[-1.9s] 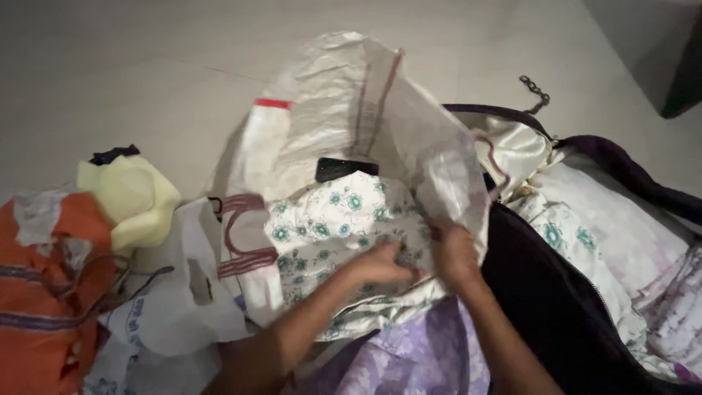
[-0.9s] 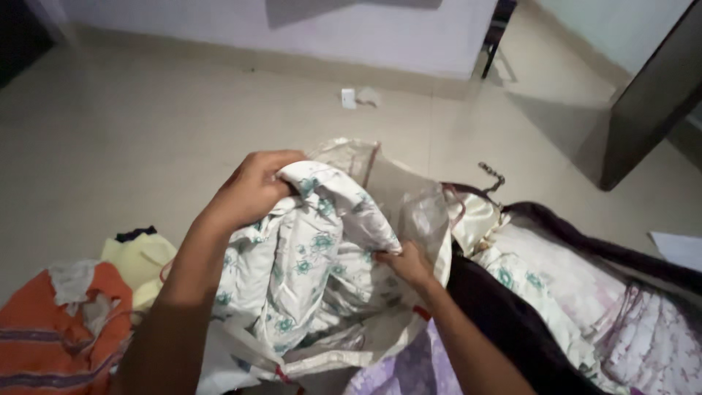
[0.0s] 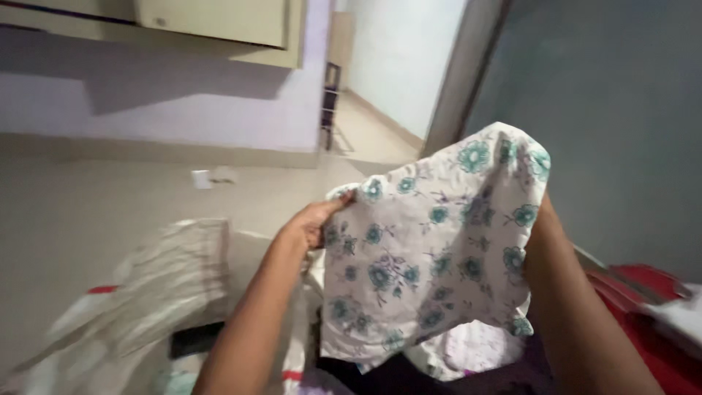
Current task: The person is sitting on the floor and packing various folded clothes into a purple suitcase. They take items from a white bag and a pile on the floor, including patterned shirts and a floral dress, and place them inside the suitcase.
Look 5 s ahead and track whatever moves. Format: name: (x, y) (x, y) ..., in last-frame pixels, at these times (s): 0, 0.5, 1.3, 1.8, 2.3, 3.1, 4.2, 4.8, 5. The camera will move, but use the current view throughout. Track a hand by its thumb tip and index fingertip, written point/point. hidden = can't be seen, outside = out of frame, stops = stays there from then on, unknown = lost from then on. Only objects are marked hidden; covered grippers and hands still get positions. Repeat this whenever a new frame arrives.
white sheet with teal flowers: (430, 255) (482, 181) (424, 299) (422, 286) (418, 291) (437, 279) (418, 283) (426, 281) (426, 281)
left hand: (348, 188)/(357, 207) (406, 138)/(385, 124) (342, 304)/(362, 285) (392, 246)/(379, 231) (404, 272)/(387, 262) (397, 268)/(384, 251) (397, 279)/(385, 256) (372, 317)/(372, 298) (375, 328)/(385, 303)
right hand: (490, 151)/(482, 149) (604, 169)/(601, 162) (521, 377)/(506, 354) (459, 282)/(472, 260) (421, 285)/(432, 277) (400, 299)/(403, 273) (442, 281)/(446, 268) (409, 348)/(417, 310) (407, 342)/(409, 303)

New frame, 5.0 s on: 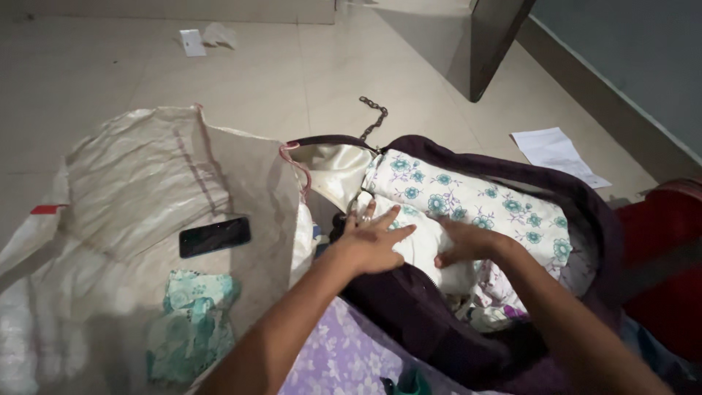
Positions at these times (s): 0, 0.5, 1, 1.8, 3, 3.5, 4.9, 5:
small teal rose-print cloth: (192, 327) (192, 327) (192, 327) (210, 303) outside outside outside outside
left hand: (398, 255)/(412, 225) (404, 271)/(404, 211) (377, 215)/(373, 211) (213, 316)/(180, 298) (472, 364)/(499, 387) outside/(473, 389) outside/(472, 389) outside
right hand: (435, 267)/(440, 219) (428, 287)/(431, 232) (418, 242)/(410, 211) (261, 326)/(249, 309) outside outside outside outside

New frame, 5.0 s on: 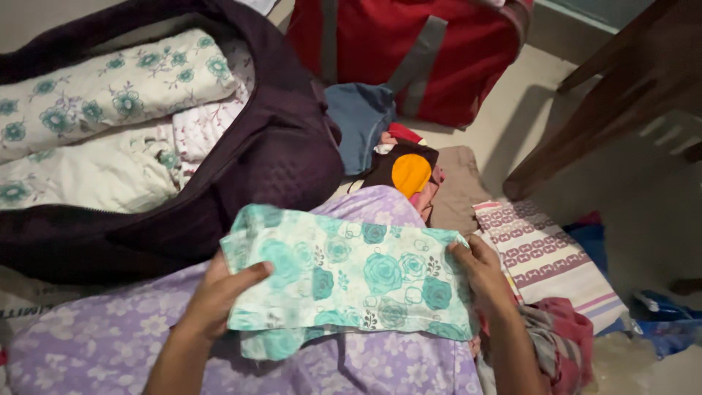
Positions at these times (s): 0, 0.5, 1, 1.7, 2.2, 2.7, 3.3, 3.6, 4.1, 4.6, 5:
small teal rose-print cloth: (351, 280) (412, 270) (386, 260) (384, 259) hidden hidden hidden hidden hidden hidden hidden
brown and pink floral cloth with frayed seam: (406, 173) (406, 173) (406, 178) (465, 150) (393, 258) (384, 257) stops
red and grey striped cloth: (554, 346) (554, 346) (554, 346) (554, 346) (554, 346) (547, 334) (518, 345) (530, 310) (530, 310) (526, 326) (524, 336)
folded beige cloth: (458, 187) (458, 187) (458, 187) (458, 187) (458, 187) (458, 187) (458, 187) (458, 187) (450, 174) (447, 167) (414, 164)
left hand: (275, 267)/(275, 240) (372, 248)/(349, 230) (413, 275)/(409, 231) (321, 220)/(349, 219) (347, 256)/(326, 233) (446, 301)/(456, 260) (437, 306)/(452, 265) (438, 303)/(451, 262) (390, 291)/(409, 269) (341, 279)/(349, 258) (388, 280)/(392, 255)
right hand: (451, 248)/(451, 249) (463, 248)/(445, 246) (425, 195)/(438, 201) (440, 235)/(446, 209) (392, 296)/(406, 246) (499, 334)/(546, 311) (551, 315)/(564, 315) (522, 284)/(531, 274) (434, 207)/(447, 189) (470, 193)/(472, 184) (435, 213)/(446, 183)

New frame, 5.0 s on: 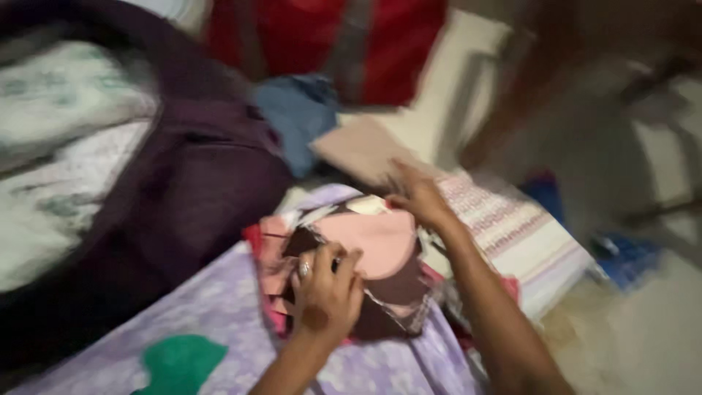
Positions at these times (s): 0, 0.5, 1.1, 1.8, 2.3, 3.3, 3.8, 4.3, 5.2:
brown cloth with large red, pink and white flowers: (472, 311) (472, 311) (493, 343) (384, 96) (329, 147) (360, 144) (299, 140) (303, 115) (366, 102)
red and grey striped cloth: (512, 303) (513, 311) (492, 213) stops
folded beige cloth: (364, 151) (413, 196) stops
left hand: (362, 280)/(361, 253) (456, 327)/(477, 316) (468, 306)/(491, 297) (346, 21)/(358, 13) (203, 55)/outside (236, 82)/(245, 73) (259, 62)/(286, 58) (164, 17)/(179, 20) (278, 44)/(284, 26)
right hand: (398, 196)/(403, 163) (530, 318)/(541, 310) (488, 346)/(505, 318) (478, 44)/(471, 5) outside/(312, 11) (397, 76)/(382, 54) (299, 147)/(311, 78) outside outside

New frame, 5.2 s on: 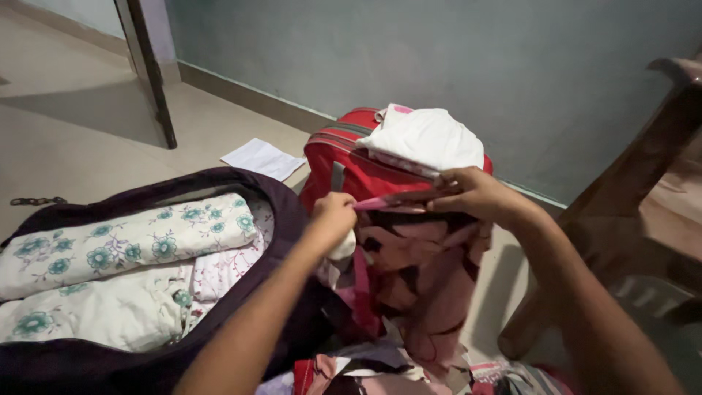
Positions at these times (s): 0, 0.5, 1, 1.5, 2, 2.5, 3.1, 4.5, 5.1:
brown cloth with large red, pink and white flowers: (411, 269) (357, 246) (438, 256) (384, 244) (410, 242) (442, 247) (408, 281) (330, 284) (434, 170)
left hand: (358, 216)/(364, 205) (352, 189)/(360, 193) (403, 257)/(376, 240) (356, 215)/(384, 213) (309, 173)/(310, 166) (444, 251)/(418, 220) (413, 195)/(422, 191) (234, 228)/(247, 218) (303, 28)/(313, 22)
right hand: (436, 201)/(434, 192) (385, 261)/(378, 252) (465, 168)/(437, 174) (439, 252)/(445, 235) (542, 189)/(532, 193) (517, 179)/(485, 177) (421, 228)/(417, 179) (392, 365)/(393, 342) (653, 63)/(654, 52)

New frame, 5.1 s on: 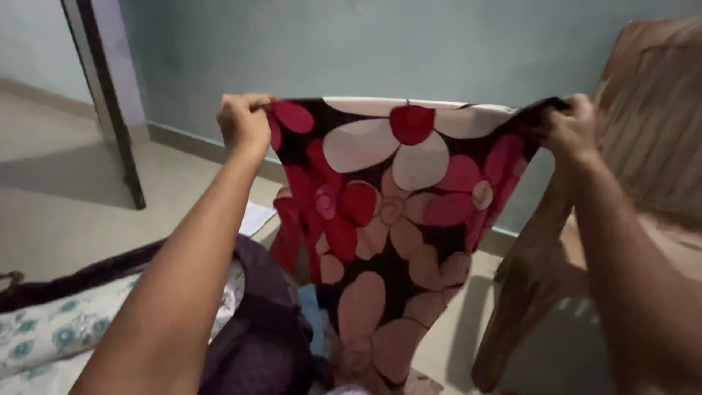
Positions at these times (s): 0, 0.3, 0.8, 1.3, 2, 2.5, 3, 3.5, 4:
brown cloth with large red, pink and white flowers: (389, 219) (419, 187) (410, 235) (433, 232) outside (374, 371) (380, 361) (448, 310) (380, 248)
left hand: (261, 107)/(270, 101) (262, 57)/(272, 59) (290, 115)/(297, 116) (273, 174)/(266, 165) (210, 350)/(206, 349) (309, 355)/(306, 338) (285, 340)/(299, 331) (296, 211)/(296, 219) (400, 201)/(415, 176)
right hand: (557, 120)/(556, 111) (627, 84)/(625, 69) (553, 141)/(546, 136) (643, 163)/(644, 153) outside outside/(468, 388) outside (591, 241)/(589, 242) (413, 203)/(411, 179)

